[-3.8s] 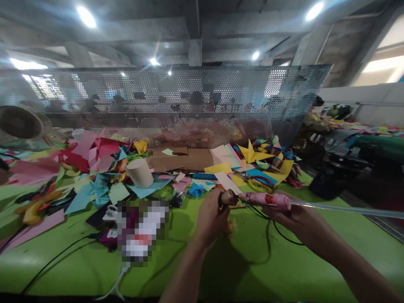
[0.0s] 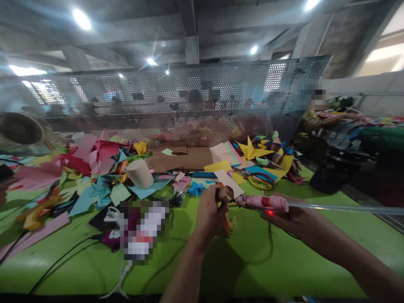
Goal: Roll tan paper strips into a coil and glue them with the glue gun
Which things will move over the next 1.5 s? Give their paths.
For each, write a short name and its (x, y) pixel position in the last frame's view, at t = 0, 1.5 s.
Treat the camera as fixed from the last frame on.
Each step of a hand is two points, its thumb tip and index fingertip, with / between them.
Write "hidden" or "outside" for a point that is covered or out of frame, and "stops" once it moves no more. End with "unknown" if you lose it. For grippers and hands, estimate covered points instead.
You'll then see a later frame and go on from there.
left hand: (221, 202)/(224, 193) (236, 208)/(235, 191)

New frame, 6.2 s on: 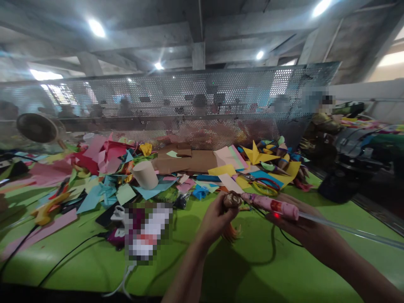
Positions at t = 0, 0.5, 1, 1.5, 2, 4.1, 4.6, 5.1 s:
pink hot glue gun: hidden hidden (297, 203) (338, 204) (276, 204) (316, 211) (325, 216) (325, 216)
rolled tan paper coil: (232, 201) (230, 200) (227, 196) (229, 194) (235, 201) (216, 187) (216, 190) (223, 197)
curved orange and tan paper strip bundle: (231, 232) (231, 232) (231, 232) (231, 232) (231, 232) (231, 232) (228, 228) (232, 218)
left hand: (238, 208)/(237, 201) (236, 207)/(234, 202) (234, 204)/(232, 193) (232, 202)/(231, 192) (232, 209)/(235, 196) (223, 195)/(220, 192) (223, 198)/(220, 193) (236, 205)/(231, 199)

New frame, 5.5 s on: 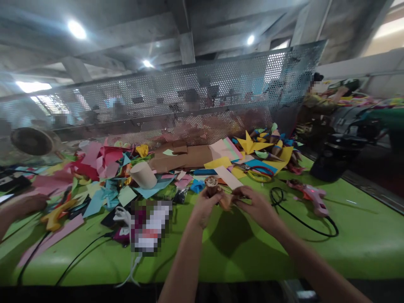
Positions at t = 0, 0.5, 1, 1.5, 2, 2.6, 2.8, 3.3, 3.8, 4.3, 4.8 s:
rolled tan paper coil: (211, 184) (206, 184) (210, 185) (216, 187) (208, 187) (217, 190) (222, 190) (227, 191) stops
curved orange and tan paper strip bundle: (226, 200) (223, 195) (229, 196) (235, 196) (231, 196) (235, 199) (247, 186) (243, 180) (239, 182) (237, 184) (235, 185)
left hand: (225, 192)/(220, 190) (222, 187)/(217, 189) (224, 188)/(221, 187) (233, 196)/(227, 194) (226, 188)/(219, 189) (233, 195)/(226, 192) (231, 193)/(225, 186) (231, 196)/(229, 189) (231, 197)/(231, 190) (229, 196)/(230, 189) (229, 195)/(228, 195)
right hand: (236, 200)/(234, 196) (227, 203)/(224, 196) (228, 200)/(223, 186) (228, 200)/(228, 198) (230, 198)/(228, 196) (229, 201)/(226, 197) (240, 189)/(244, 190) (238, 183)/(240, 184) (235, 184)/(239, 186) (233, 185)/(237, 188) (235, 184)/(235, 186)

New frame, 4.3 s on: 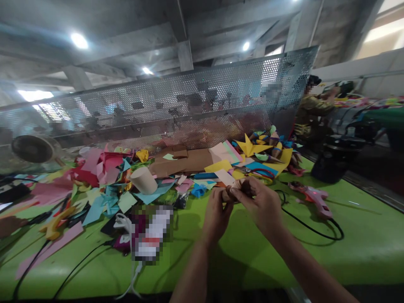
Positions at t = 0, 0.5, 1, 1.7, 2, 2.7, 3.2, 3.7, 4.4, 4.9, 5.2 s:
curved orange and tan paper strip bundle: (239, 187) (236, 188) (234, 188) (232, 187) (232, 187) (227, 188) stops
left hand: (231, 200)/(231, 192) (230, 199)/(229, 198) (230, 199)/(228, 200) (230, 198)/(229, 196) (234, 199)/(230, 192) (230, 192)/(226, 197) (229, 193)/(227, 191) (229, 191)/(225, 194) (230, 193)/(225, 194) (227, 194)/(225, 193) (228, 192)/(226, 189)
right hand: (234, 188)/(238, 191) (236, 187)/(236, 189) (235, 187)/(234, 188) (237, 185)/(229, 175) (235, 186)/(229, 180) (231, 192)/(224, 183) (232, 193)/(229, 194) (231, 195)/(227, 197) (231, 195)/(228, 198) (232, 195)/(227, 198) (234, 192)/(230, 188)

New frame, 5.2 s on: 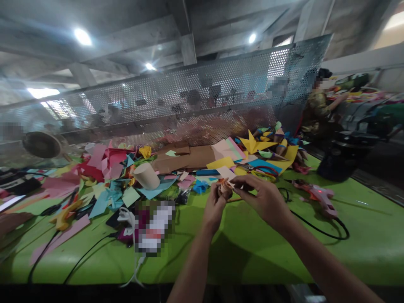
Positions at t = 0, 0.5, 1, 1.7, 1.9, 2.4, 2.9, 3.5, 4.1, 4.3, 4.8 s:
rolled tan paper coil: (224, 192) (224, 192) (226, 193) (230, 196) (231, 197) (231, 197) (231, 197) (226, 194) (223, 190) stops
curved orange and tan paper strip bundle: (227, 184) (226, 185) (231, 189) (236, 196) (240, 197) (241, 198) (241, 199) (231, 191) (225, 185) (225, 185) (223, 188)
left hand: (229, 189)/(228, 186) (231, 192)/(229, 185) (233, 196)/(231, 190) (236, 200)/(236, 192) (236, 202)/(237, 192) (237, 203)/(237, 193) (238, 203)/(238, 194) (233, 198)/(232, 191) (226, 190)/(224, 182) (228, 190)/(225, 183) (227, 191)/(224, 188)
right hand: (236, 189)/(231, 185) (235, 192)/(233, 192) (236, 194)/(235, 194) (240, 193)/(238, 192) (240, 196)/(240, 194) (242, 196)/(240, 196) (243, 195)/(239, 197) (238, 188)/(233, 187) (238, 192)/(233, 189) (236, 191)/(233, 192) (232, 193)/(230, 193)

